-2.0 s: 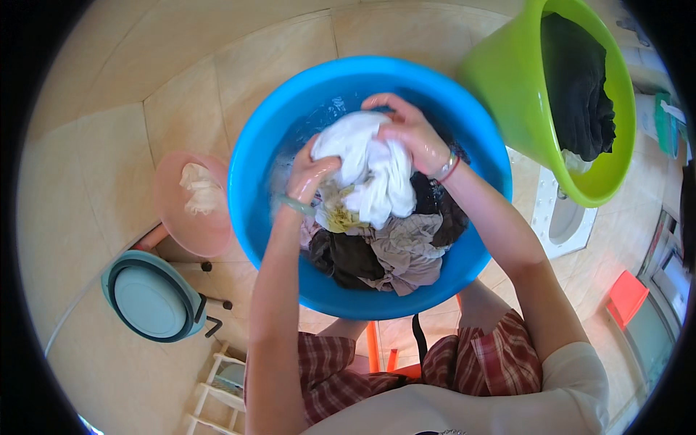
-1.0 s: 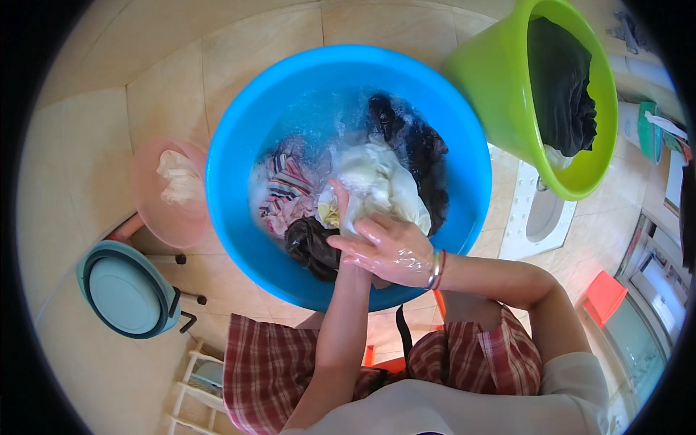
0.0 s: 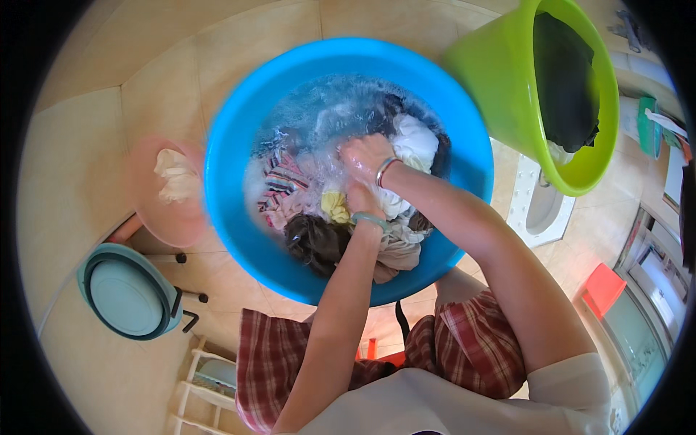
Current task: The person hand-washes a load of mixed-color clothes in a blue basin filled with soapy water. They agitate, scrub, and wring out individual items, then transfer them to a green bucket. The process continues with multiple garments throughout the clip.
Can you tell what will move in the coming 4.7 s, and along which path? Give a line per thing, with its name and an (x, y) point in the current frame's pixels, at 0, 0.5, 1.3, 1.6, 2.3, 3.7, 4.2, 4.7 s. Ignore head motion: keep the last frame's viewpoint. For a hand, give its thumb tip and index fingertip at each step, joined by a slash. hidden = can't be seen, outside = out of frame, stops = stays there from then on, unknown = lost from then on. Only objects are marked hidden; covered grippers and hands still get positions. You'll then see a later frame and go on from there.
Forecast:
white and yellow shirt: (394, 169) (401, 172) (391, 172) (397, 169) (389, 171) (388, 156) (299, 201) (329, 163)
left hand: (353, 172)/(363, 163) (360, 175)/(371, 166) (356, 172)/(368, 165) (365, 172)/(373, 164) (359, 184)/(370, 171) (337, 218)/(313, 178) (257, 213)/(257, 185) (301, 155)/(277, 141)
right hand: (353, 160)/(353, 156) (365, 181)/(371, 179) (350, 152)/(356, 146) (358, 201)/(365, 193) (363, 202)/(373, 201) (321, 201)/(328, 190) (355, 181)/(346, 150) (339, 134)/(344, 111)

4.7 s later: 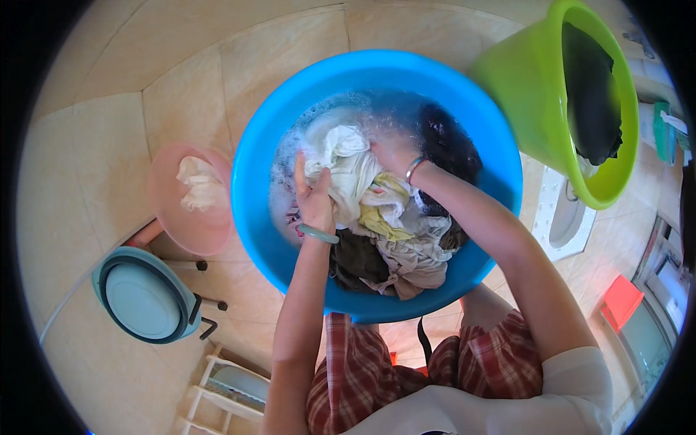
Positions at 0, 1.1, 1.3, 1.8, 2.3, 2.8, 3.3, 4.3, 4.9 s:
white and yellow shirt: (355, 176) (347, 215) (360, 184) (348, 170) (343, 205) (352, 210) (354, 171) (363, 180) (354, 162)
left hand: (327, 168)/(302, 152) (311, 176)/(334, 162) (305, 169)/(326, 155) (307, 186)/(296, 174) (281, 185)/(305, 162) (301, 182)/(316, 174) (300, 156)/(297, 146) (296, 183)/(307, 167) (298, 160)/(300, 150)
right hand: (365, 146)/(370, 123) (324, 169)/(331, 166) (359, 130)/(367, 126) (356, 135)/(361, 119) (301, 293)/(303, 286) (324, 182)/(333, 179) (370, 133)/(367, 124) (304, 199)/(317, 194) (360, 133)/(363, 119)

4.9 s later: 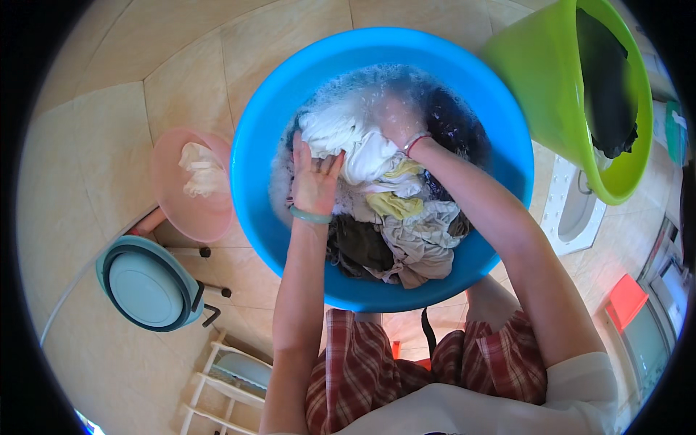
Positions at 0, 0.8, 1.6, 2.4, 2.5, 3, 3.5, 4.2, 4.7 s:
white and yellow shirt: (359, 147) (358, 164) (357, 162) (365, 157) (348, 189) (317, 184) (380, 174) (331, 156) (356, 152)
left hand: (300, 145)/(303, 135) (283, 162)/(300, 139) (297, 137)/(306, 121) (283, 162)/(303, 148) (285, 165)/(305, 151) (231, 211)/(245, 184) (338, 212)/(321, 173) (296, 139)/(298, 133) (302, 160)/(317, 139)
right hand: (365, 116)/(368, 102) (281, 225)/(293, 221) (343, 123)/(340, 113) (288, 198)/(299, 196) (313, 151)/(324, 148) (394, 190)/(394, 171) (445, 140)/(418, 110) (331, 148)/(335, 135) (283, 238)/(295, 224)

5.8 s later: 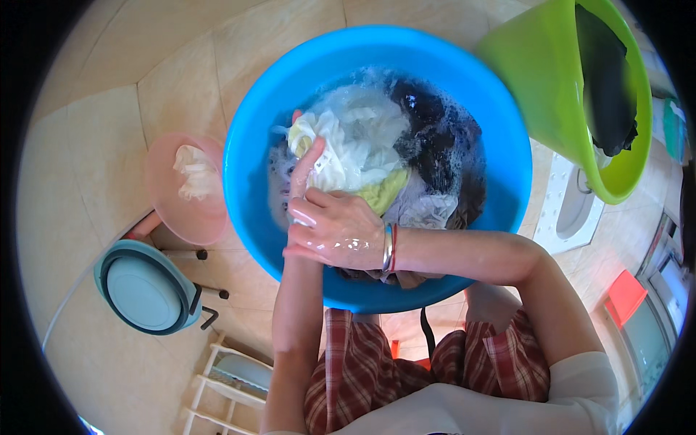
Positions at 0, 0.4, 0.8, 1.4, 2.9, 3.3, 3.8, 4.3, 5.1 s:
white and yellow shirt: (350, 154) (351, 151) (355, 169) (343, 200) outside (439, 336) (432, 294) (519, 363) (506, 261)
left hand: (307, 135)/(322, 117) (298, 153)/(318, 137) (289, 171)/(316, 161) (275, 221)/(280, 193) unknown
right hand: (297, 248)/(302, 235) (279, 223)/(296, 221) (388, 124)/(390, 119) (431, 193)/(441, 172) (512, 222)/(530, 155) (475, 312)/(485, 255) (494, 237)/(497, 187) (538, 399)/(533, 336) unknown

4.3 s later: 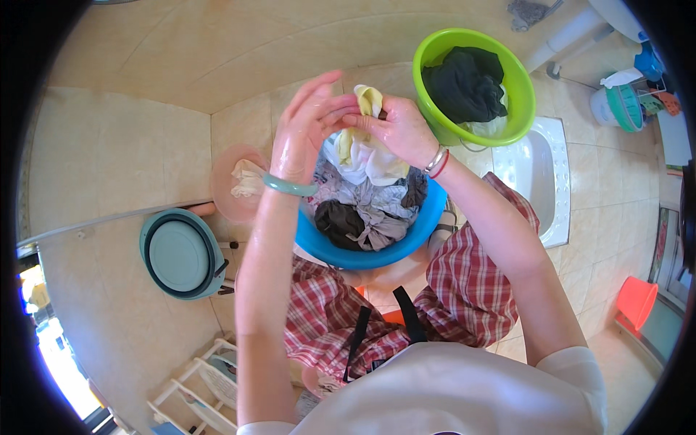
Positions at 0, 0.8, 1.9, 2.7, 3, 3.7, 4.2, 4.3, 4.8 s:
white and yellow shirt: (368, 150) (377, 145) (358, 187) (356, 180) (366, 187) (330, 204) (336, 186) (340, 187) (358, 169)
left hand: (329, 93)/(337, 75) (354, 167)/(357, 167) (349, 161)/(363, 146) (340, 200)/(368, 192) (348, 187)/(371, 178) (318, 217)/(359, 196) (374, 210)/(379, 220) (373, 207)/(375, 216) (387, 210)/(386, 208)
right hand: (347, 121)/(351, 120) (358, 97)/(347, 117) (353, 209)/(367, 196) (341, 126)/(343, 118) (399, 178)/(391, 179) (331, 171)/(300, 162) (311, 182)/(303, 181) (310, 183)/(305, 181) (337, 187)/(341, 186)

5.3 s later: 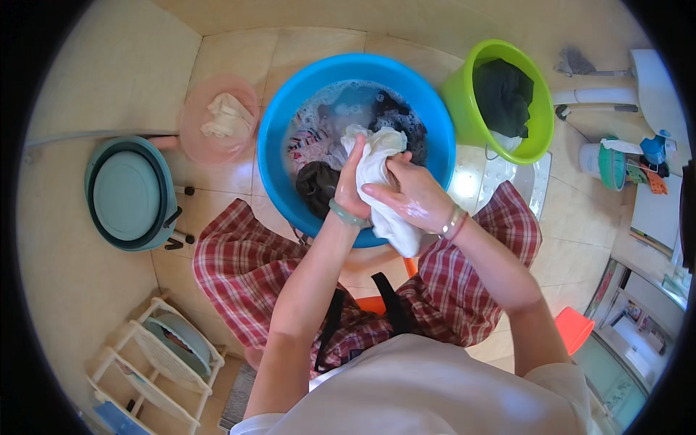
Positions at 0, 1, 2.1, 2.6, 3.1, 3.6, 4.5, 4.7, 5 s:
white and yellow shirt: (381, 183) (386, 186) (404, 175) (399, 175) (394, 165) (414, 196) (400, 180) (396, 171) (393, 180)
left hand: (359, 137)/(394, 139) (360, 178)/(402, 179) (383, 149)/(419, 148) (402, 168)/(406, 157) (425, 181)/(391, 139) (381, 149)/(441, 150) (422, 213)/(391, 158) (419, 196)/(387, 153) (407, 176)/(398, 159)
right hand: (375, 179)/(381, 173) (392, 100)/(376, 111) (470, 105)/(403, 83) (394, 128)/(403, 120) (397, 123)/(397, 97) (481, 103)/(398, 70) (392, 125)/(390, 150) (388, 119)/(388, 144) (411, 104)/(394, 120)

